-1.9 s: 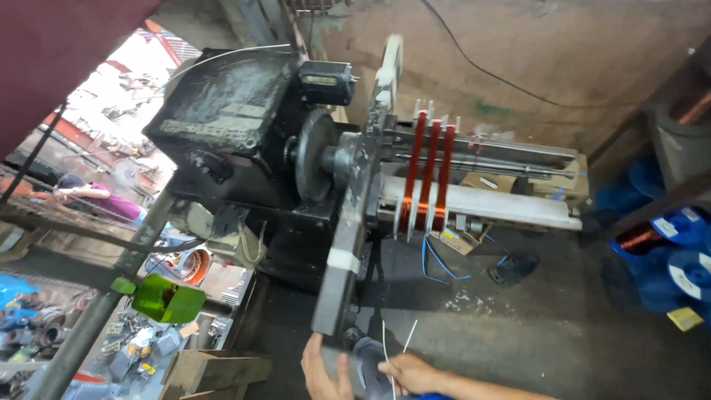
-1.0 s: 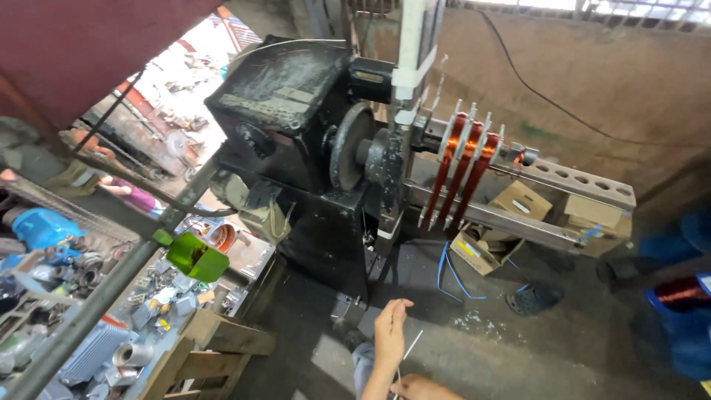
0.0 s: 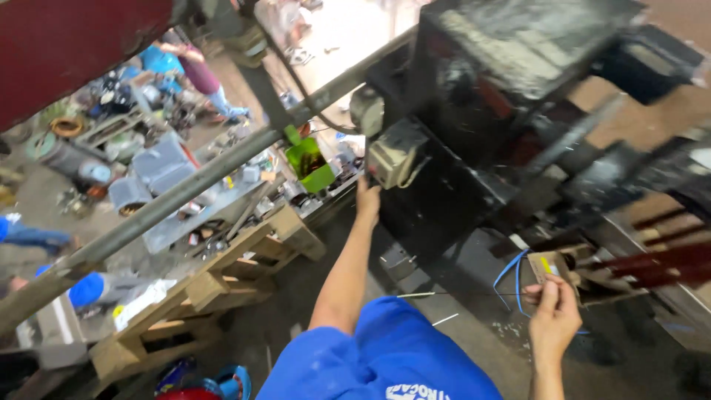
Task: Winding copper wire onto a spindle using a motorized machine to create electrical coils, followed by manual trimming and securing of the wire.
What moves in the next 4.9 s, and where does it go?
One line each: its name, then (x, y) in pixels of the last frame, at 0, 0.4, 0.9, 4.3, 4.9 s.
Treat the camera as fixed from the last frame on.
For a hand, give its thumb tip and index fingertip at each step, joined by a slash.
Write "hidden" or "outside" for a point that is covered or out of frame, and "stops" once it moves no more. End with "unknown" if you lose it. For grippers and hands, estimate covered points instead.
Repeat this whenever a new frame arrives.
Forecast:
thin cream insulating sleeve: (416, 294) (409, 278) (418, 270) hidden hidden
left hand: (381, 190)/(368, 171) (386, 192)/(371, 172) (400, 203)/(381, 181) unknown
right hand: (552, 283)/(543, 278) (555, 278)/(548, 273) (545, 267)/(539, 260) outside (620, 300)/(629, 270)

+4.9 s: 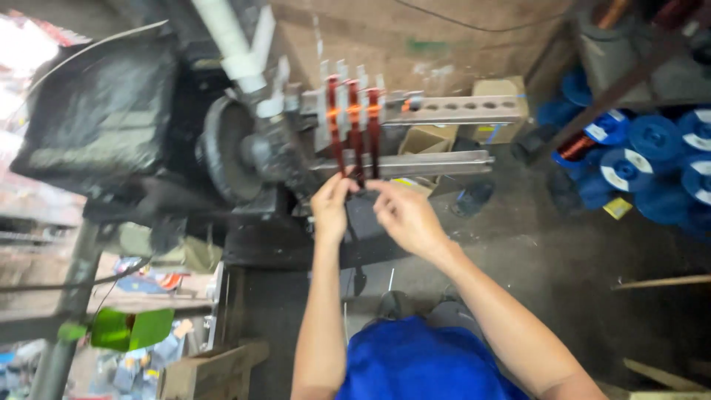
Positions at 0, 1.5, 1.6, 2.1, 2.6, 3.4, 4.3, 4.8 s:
left hand: (347, 180)/(350, 178) (345, 185)/(342, 163) (345, 185)/(339, 162) (340, 185)/(335, 162) (339, 184)/(336, 163) (352, 174)/(348, 167) (344, 174)/(349, 165) (346, 176)/(340, 169)
right hand: (381, 212)/(365, 191) (343, 180)/(346, 175) (348, 173)/(346, 172) (343, 170)/(338, 170) (344, 173)/(342, 170) (321, 172)/(324, 175) (353, 172)/(353, 169) (324, 172)/(316, 165)

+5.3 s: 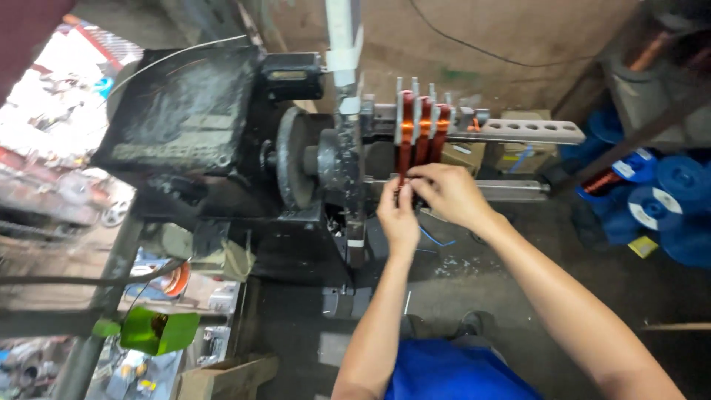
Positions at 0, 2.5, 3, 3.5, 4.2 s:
orange-handled long-nose pliers: hidden hidden outside (488, 281) (430, 258)
length of thin copper wire: hidden hidden hidden (386, 264) (380, 251)
right hand: (417, 181)/(409, 171) outside outside (495, 297)/(493, 288) (445, 277)/(446, 263)

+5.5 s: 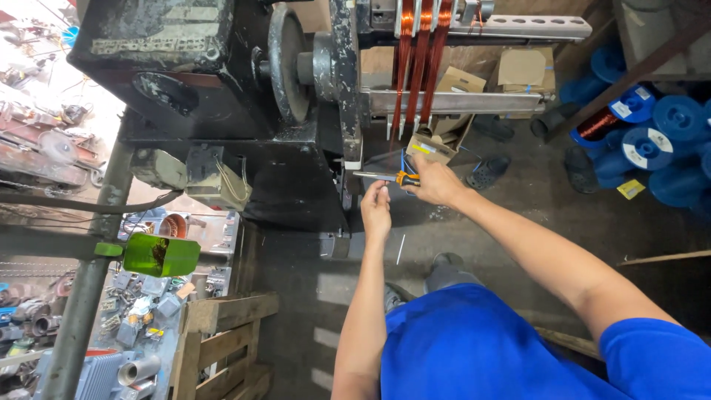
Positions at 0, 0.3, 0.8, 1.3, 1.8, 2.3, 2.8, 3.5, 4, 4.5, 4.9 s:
orange-handled long-nose pliers: (398, 178) (396, 176) (485, 252) outside outside outside outside outside outside outside outside
length of thin copper wire: (386, 182) (385, 185) (451, 251) (694, 241) outside outside outside outside outside outside outside
left hand: (384, 188)/(389, 182) (382, 190)/(386, 185) (448, 251)/(449, 254) (695, 242)/(698, 247) outside outside outside outside outside outside outside
right hand: (406, 188)/(414, 171) (411, 185)/(417, 176) (478, 270)/(480, 272) outside outside outside outside outside outside outside outside

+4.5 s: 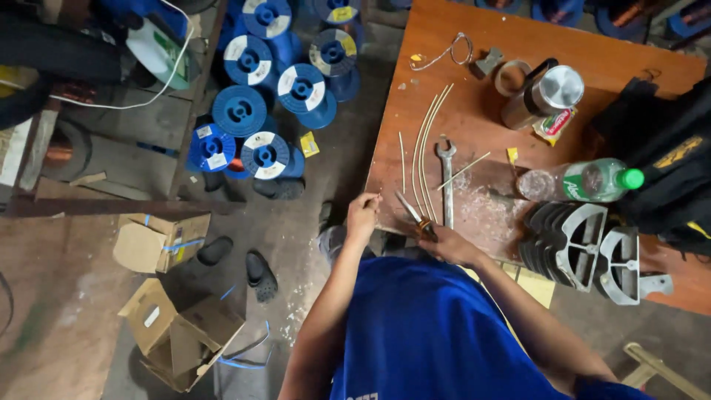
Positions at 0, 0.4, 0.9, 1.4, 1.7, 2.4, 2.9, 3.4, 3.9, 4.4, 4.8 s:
orange-handled long-nose pliers: (420, 221) (412, 211) (410, 175) (410, 173) (414, 213) (399, 208) (395, 211) (387, 213) (399, 226) (411, 187) (425, 177)
length of thin copper wire: (382, 198) (390, 205) (393, 204) (390, 203) (374, 203) (390, 209) (386, 212) (383, 218) (380, 220) (398, 204) (394, 204)
left hand: (377, 199)/(382, 198) (384, 202)/(390, 200) (385, 207)/(392, 208) (382, 211)/(387, 210) (370, 203)/(375, 201) (386, 208)/(393, 205) (381, 210)/(389, 205) (381, 219)/(380, 218) (369, 216)/(377, 215) (394, 206)/(397, 206) (380, 218)/(383, 215)
right hand: (413, 243)/(425, 246) (408, 233)/(416, 236) (394, 188)/(401, 187) (395, 186)/(402, 186) (410, 229)/(416, 225) (399, 223)/(408, 216) (389, 227)/(396, 227) (387, 227)/(390, 229) (393, 238)/(391, 237) (398, 205)/(405, 207) (413, 188)/(416, 194)

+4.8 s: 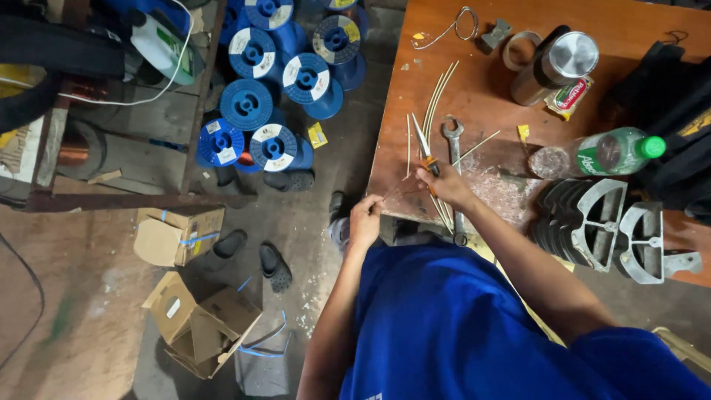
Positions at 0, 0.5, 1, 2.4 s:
orange-handled long-nose pliers: (428, 159) (411, 210) (403, 202) (405, 212)
length of thin copper wire: (397, 188) (386, 200) (398, 199) (386, 206)
right hand: (415, 170)/(419, 176) (412, 227)/(424, 230) (402, 216)/(410, 204) (401, 225)/(401, 224)

